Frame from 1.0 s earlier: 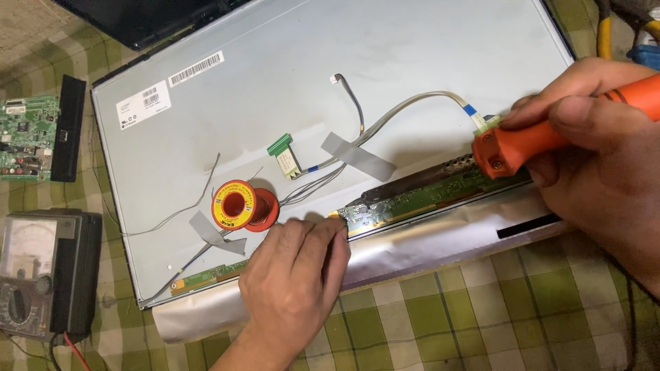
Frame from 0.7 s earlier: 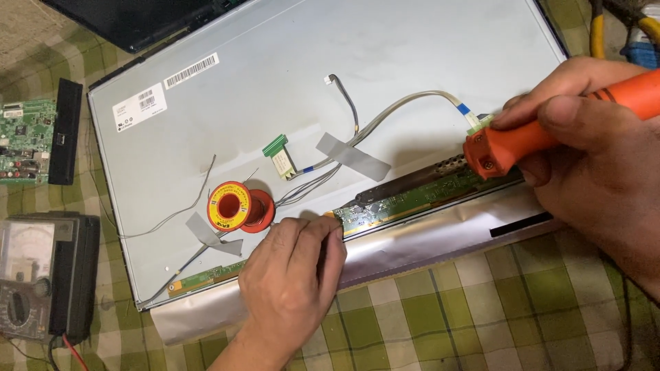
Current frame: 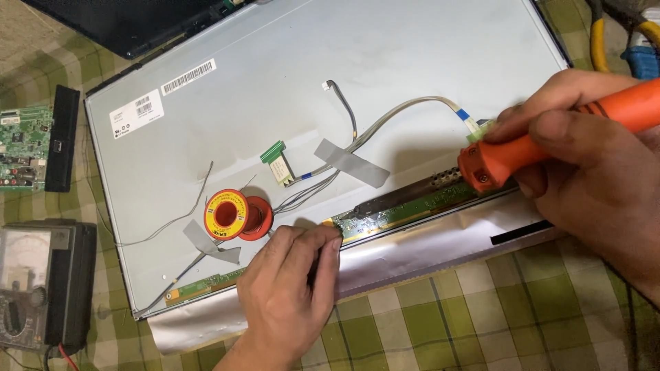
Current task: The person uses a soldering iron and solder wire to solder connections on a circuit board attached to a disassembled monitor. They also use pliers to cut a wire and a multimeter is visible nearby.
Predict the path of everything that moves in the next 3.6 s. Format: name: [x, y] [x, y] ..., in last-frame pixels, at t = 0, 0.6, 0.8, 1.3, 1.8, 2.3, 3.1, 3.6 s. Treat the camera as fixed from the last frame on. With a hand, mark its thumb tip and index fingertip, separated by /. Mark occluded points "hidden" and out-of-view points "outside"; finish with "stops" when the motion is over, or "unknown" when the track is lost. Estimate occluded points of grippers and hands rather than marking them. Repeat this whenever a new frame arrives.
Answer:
orange-handled soldering iron: [498, 162] [492, 170] stops
right hand: [540, 127]/[506, 138] [532, 136]/[502, 148] [529, 137]/[501, 148] [529, 141]/[497, 149] [532, 134]/[501, 147] [528, 138]/[498, 148] [529, 135]/[500, 148] [525, 140]/[497, 149]

